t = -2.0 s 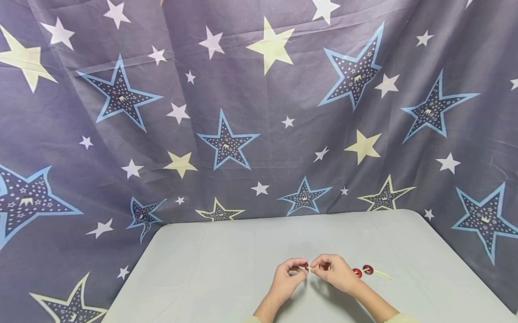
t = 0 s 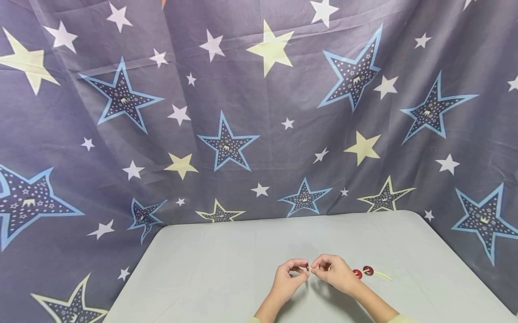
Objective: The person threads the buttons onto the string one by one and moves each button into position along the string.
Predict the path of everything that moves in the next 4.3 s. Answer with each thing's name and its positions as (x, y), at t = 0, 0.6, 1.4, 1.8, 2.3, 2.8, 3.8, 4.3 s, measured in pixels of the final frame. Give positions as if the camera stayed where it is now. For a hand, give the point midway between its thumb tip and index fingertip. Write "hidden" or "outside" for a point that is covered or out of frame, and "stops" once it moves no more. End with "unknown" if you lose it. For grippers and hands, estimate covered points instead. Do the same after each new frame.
yellow string with buttons: (311, 267) (310, 268) (310, 268) (309, 267) (309, 266) (309, 268) (313, 273) (315, 277)

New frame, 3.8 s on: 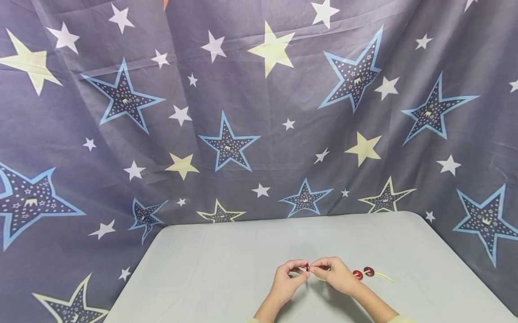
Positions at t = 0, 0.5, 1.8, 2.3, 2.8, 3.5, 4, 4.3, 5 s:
dark red button: (308, 267) (306, 267) (305, 268) (305, 270) (307, 272) (311, 274) (316, 276) (317, 278) (321, 279)
yellow string with buttons: (314, 274) (316, 278) (313, 277) (312, 274) (313, 275) (304, 271) (306, 274) (307, 275) (310, 276)
left hand: (303, 267) (302, 267) (298, 266) (297, 267) (296, 268) (292, 269) (290, 271) stops
right hand: (304, 267) (302, 269) (300, 269) (299, 270) (301, 272) (305, 273) (310, 276) (311, 277) (315, 278)

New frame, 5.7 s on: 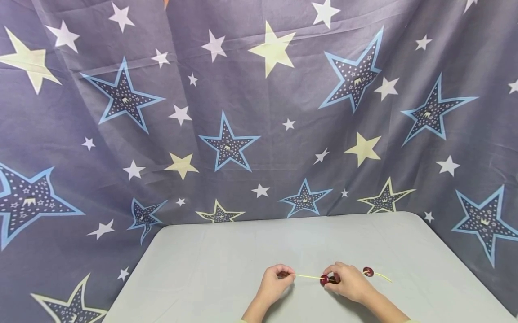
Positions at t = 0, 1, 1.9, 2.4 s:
right hand: (318, 280) (325, 277) (374, 271) (375, 267)

